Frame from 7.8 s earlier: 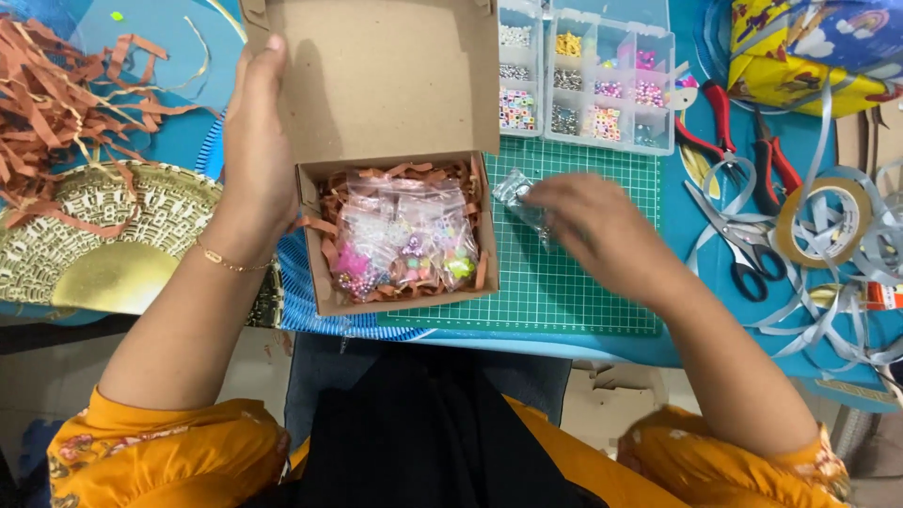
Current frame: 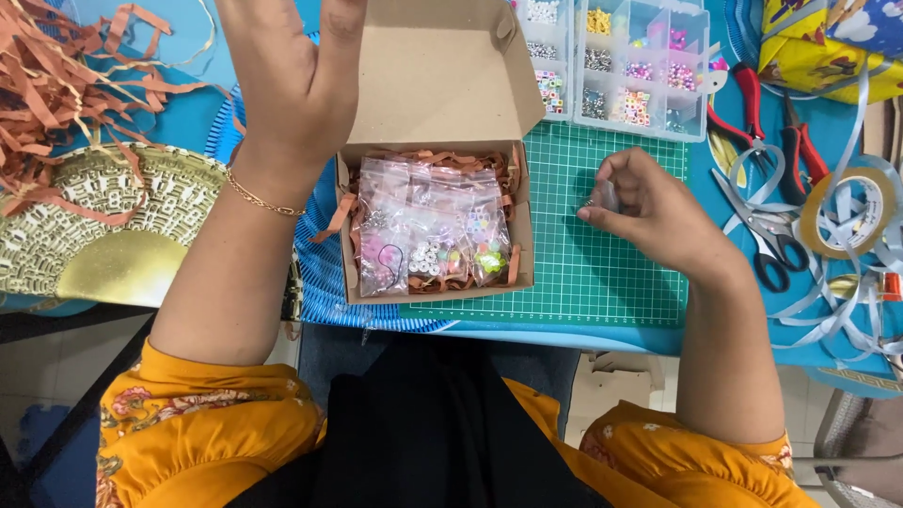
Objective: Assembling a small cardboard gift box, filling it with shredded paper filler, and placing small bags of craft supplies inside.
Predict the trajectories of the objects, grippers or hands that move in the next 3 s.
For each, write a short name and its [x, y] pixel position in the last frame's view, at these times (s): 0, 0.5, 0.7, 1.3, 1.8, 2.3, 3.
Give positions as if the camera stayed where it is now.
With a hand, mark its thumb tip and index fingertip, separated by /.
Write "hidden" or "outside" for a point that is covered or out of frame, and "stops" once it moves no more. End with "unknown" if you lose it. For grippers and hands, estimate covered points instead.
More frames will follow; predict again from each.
brown cardboard gift box: [435, 158] [435, 158] [435, 158] [435, 158] [436, 159] [418, 151] [404, 115]
small clear bag of metal findings: [604, 199] [612, 190] [538, 228] [478, 250] [467, 251] hidden hidden
right hand: [587, 213]/[600, 188] [590, 195]/[573, 171] [520, 248]/[489, 195] [488, 258]/[480, 243] [552, 145]/[548, 139] [498, 192]/[502, 173] [597, 31]/[625, 34]

